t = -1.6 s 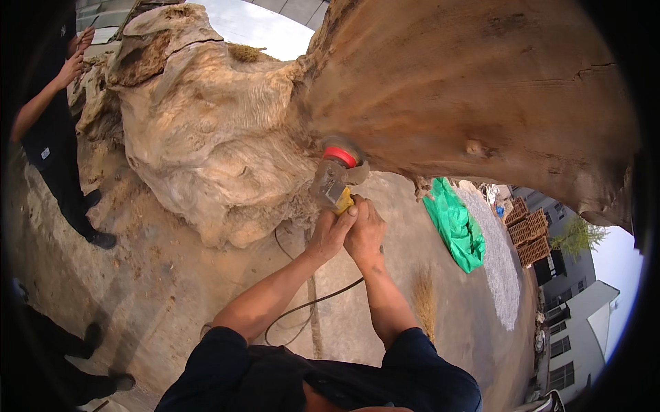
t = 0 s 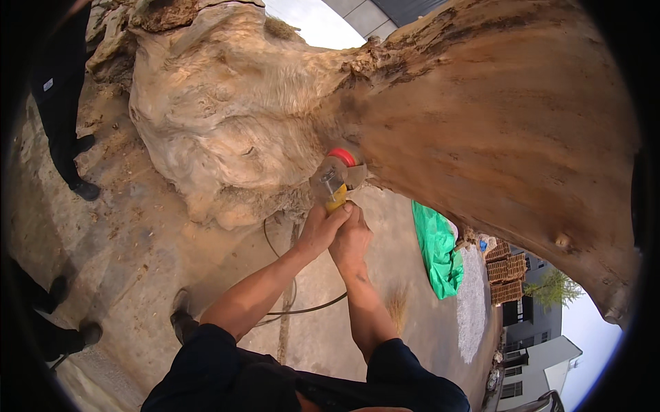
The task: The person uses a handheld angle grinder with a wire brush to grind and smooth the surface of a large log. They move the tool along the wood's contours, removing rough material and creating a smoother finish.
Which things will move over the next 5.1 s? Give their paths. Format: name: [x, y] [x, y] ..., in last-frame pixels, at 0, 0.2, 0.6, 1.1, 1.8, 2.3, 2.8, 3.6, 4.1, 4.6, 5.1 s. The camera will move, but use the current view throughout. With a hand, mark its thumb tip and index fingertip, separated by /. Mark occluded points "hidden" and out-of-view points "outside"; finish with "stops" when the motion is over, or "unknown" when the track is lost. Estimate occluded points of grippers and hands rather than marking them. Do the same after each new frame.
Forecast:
yellow angle grinder with red wire cup brush: [334, 181] [339, 179] [325, 166] [317, 147] [307, 135] [311, 132] [307, 133] [311, 162] [307, 149] [313, 157] [321, 176]
left hand: [348, 204]/[348, 209] [353, 203]/[352, 209] [340, 189]/[341, 196] [326, 170]/[332, 179] [314, 152]/[318, 161] [319, 150]/[320, 156] [314, 151]/[316, 159] [321, 175]/[326, 182] [317, 163]/[323, 171] [320, 175]/[326, 178] [331, 193]/[337, 194]
right hand: [334, 211]/[343, 202] [337, 208]/[348, 195] [327, 197]/[336, 184] [311, 197]/[328, 167] [299, 178]/[317, 154] [300, 177]/[319, 149] [295, 176]/[315, 151] [312, 201]/[325, 175] [307, 191]/[321, 164] [309, 198]/[325, 173] [324, 208]/[331, 187]

